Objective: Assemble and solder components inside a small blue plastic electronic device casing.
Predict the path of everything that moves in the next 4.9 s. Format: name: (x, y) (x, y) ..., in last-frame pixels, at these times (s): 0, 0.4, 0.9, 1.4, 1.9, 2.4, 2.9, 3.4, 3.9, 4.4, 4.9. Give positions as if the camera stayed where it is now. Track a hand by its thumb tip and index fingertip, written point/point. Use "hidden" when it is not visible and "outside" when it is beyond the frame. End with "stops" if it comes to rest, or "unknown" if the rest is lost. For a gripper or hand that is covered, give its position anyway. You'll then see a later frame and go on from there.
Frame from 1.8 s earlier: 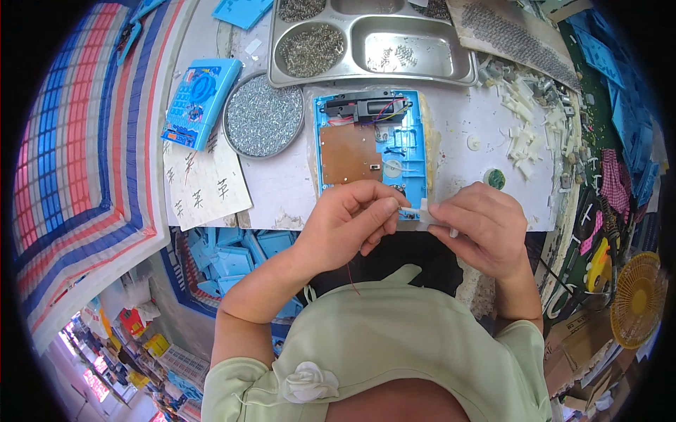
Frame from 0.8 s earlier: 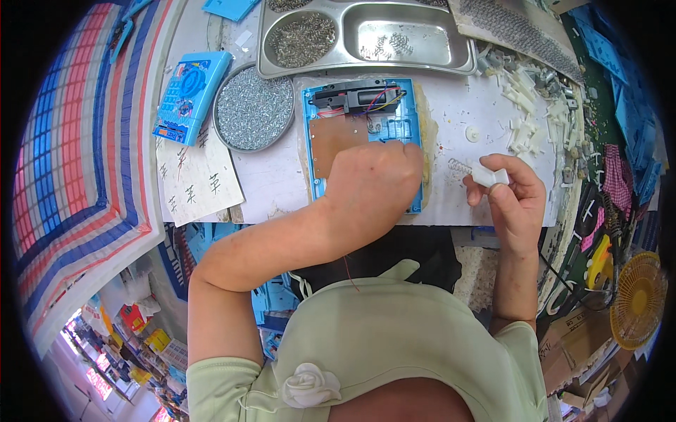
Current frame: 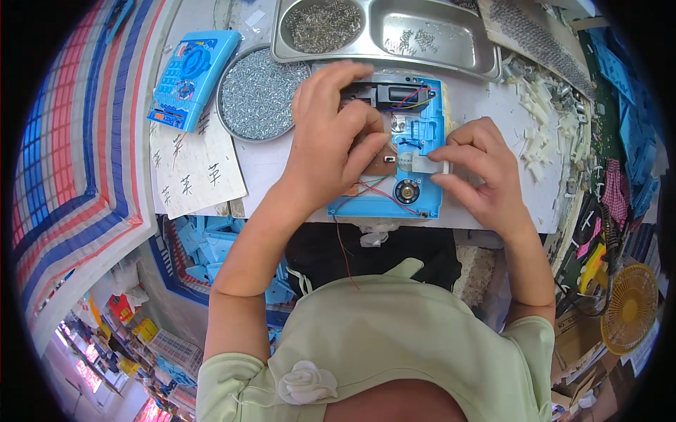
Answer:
small silver motor: hidden hidden hidden hidden hidden hidden (519, 137) (549, 188) (549, 201) (522, 179) (518, 179)
left hand: (384, 137)/(371, 129) (387, 131)/(377, 124) (384, 129)/(376, 118) (387, 128)/(379, 120) (384, 129)/(374, 122) (361, 168)/(353, 157) (484, 172)/(493, 140) (518, 87)/(507, 74) (493, 32)/(482, 21) (514, 92)/(523, 89) (421, 226)/(428, 214)
right hand: (438, 181)/(436, 156) (443, 177)/(424, 151) (444, 172)/(426, 147) (447, 175)/(445, 157) (438, 172)/(437, 150) (566, 123)/(569, 112) (522, 146)/(524, 127) (554, 209)/(556, 204) (553, 217)/(553, 218) (520, 193)/(527, 176) (520, 191)/(520, 163)

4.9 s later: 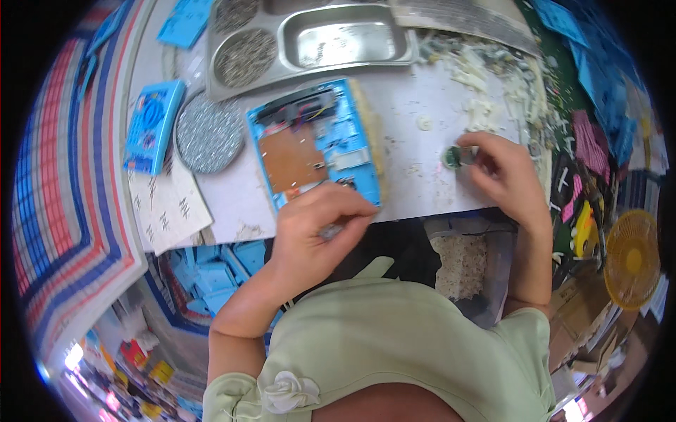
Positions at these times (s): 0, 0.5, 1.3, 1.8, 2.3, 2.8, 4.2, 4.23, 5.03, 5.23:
small silver motor: (467, 155) (378, 193) (370, 213) (410, 172) (414, 146) (397, 164) (349, 127) stops
thin red and blue wires: hidden (300, 125) (300, 125) hidden hidden hidden hidden hidden (282, 138) (283, 138)
left hand: (363, 221)/(367, 209) (367, 218)/(361, 189) (353, 217)/(347, 209) (327, 175)/(318, 161) (348, 146)/(333, 128) (347, 144)/(339, 140) (322, 126)/(311, 110) (323, 123)/(313, 107) (265, 153)/(259, 151) (265, 155)/(257, 152)
right hand: (473, 166)/(465, 139) (383, 214)/(370, 172) (376, 220)/(370, 204) (414, 181)/(411, 163) (411, 158)/(418, 133) (398, 172)/(402, 157) (356, 138)/(356, 115) (356, 138)/(356, 116) (363, 135)/(361, 114) (351, 120)/(356, 98)

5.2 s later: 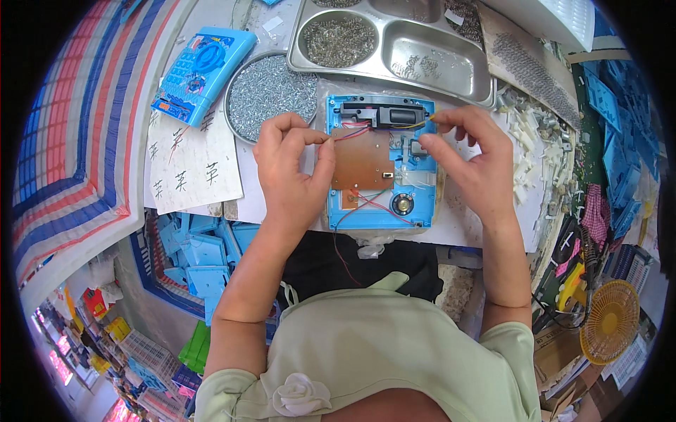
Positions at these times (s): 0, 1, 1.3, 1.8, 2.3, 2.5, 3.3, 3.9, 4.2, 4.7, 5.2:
black soldering iron: hidden hidden hidden hidden hidden hidden (496, 229) (474, 219) (472, 220) (473, 225) (479, 222)
thin red and blue wires: (351, 134) hidden hidden hidden hidden hidden (335, 119) (335, 119) (335, 119) (335, 119) hidden
thin yellow wires: (414, 126) (413, 138) (412, 139) (416, 146) hidden hidden hidden hidden hidden hidden hidden
left hand: (326, 145)/(319, 140) (401, 145)/(401, 138) (400, 148)/(401, 142) (404, 151)/(407, 141) (402, 162)/(402, 155) (402, 158)/(402, 150) (402, 157)/(404, 152) unknown
right hand: (427, 141)/(437, 123) (457, 143)/(459, 140) (418, 149)/(421, 134) (421, 152)/(429, 149) (585, 280)/(584, 272) (587, 273)/(584, 264) (492, 241)/(503, 220) (461, 220)/(473, 203) (457, 220)/(468, 204) (458, 224)/(470, 210) (468, 225)/(481, 209)

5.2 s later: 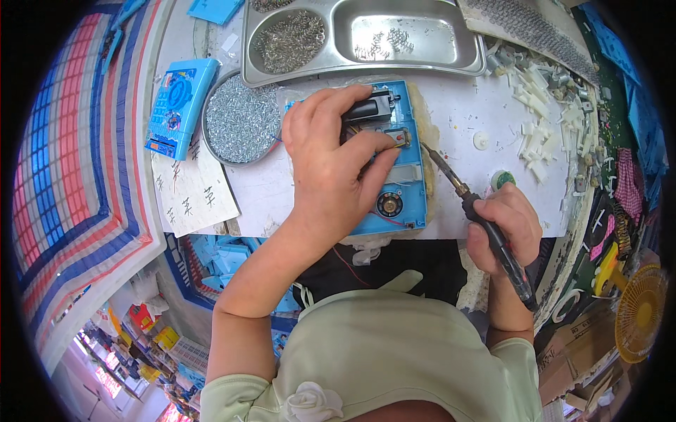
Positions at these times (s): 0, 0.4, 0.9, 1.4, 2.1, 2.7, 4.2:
black soldering iron: (482, 216) (483, 209) (475, 204) (473, 203) (472, 204) (471, 203) (490, 203)
left hand: (382, 154)/(383, 142) (381, 140)/(391, 130) (382, 143)/(392, 136) (387, 144)/(390, 136) (384, 142)/(392, 136) (384, 142)/(392, 136) (372, 148)/(368, 122)
right hand: (469, 220)/(481, 201) (469, 209)/(481, 192) (458, 205)/(467, 188) (455, 201)/(464, 184) (455, 203)/(464, 187) (454, 201)/(463, 187) (477, 201)/(489, 182)

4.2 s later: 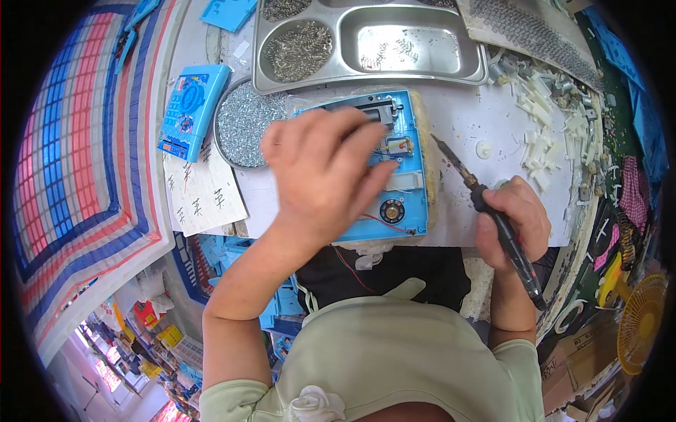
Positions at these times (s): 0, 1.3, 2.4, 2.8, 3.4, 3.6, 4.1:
black soldering iron: (490, 211) (398, 98) (399, 100) (408, 113) (484, 147) (467, 199) (435, 201)
left hand: (377, 156)/(372, 130) (362, 145)/(362, 136) (353, 142)/(356, 140) (357, 147)/(353, 143) (354, 149)/(352, 145) (359, 145)/(354, 144) (351, 140)/(347, 140)
right hand: (478, 209)/(490, 190) (371, 134)/(368, 62) (368, 136)/(372, 68) (379, 141)/(377, 79) (445, 167)/(470, 117) (444, 208)/(455, 174) (419, 206)/(417, 183)

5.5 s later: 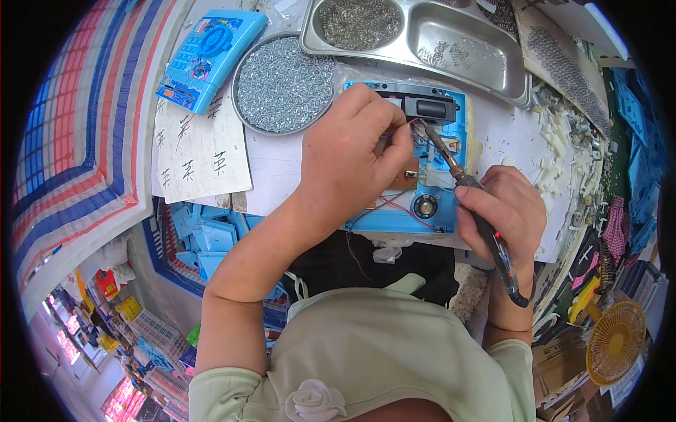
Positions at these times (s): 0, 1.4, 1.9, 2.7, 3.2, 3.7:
black soldering iron: (475, 206) (479, 196) (479, 196) (493, 210) (514, 220) (504, 179)
thin red and blue wires: (413, 121) (410, 123) (410, 123) (410, 122) (400, 127) (392, 121)
left hand: (402, 132)/(397, 129) (404, 132)/(395, 132) (403, 131)/(395, 132) (400, 126)/(394, 129) (404, 137)/(393, 132) (425, 170)/(426, 161)
right hand: (457, 202)/(459, 188) (461, 197)/(464, 182) (461, 195)/(463, 180) (475, 210)/(483, 193) (501, 221)/(517, 200) (471, 196)/(499, 155)

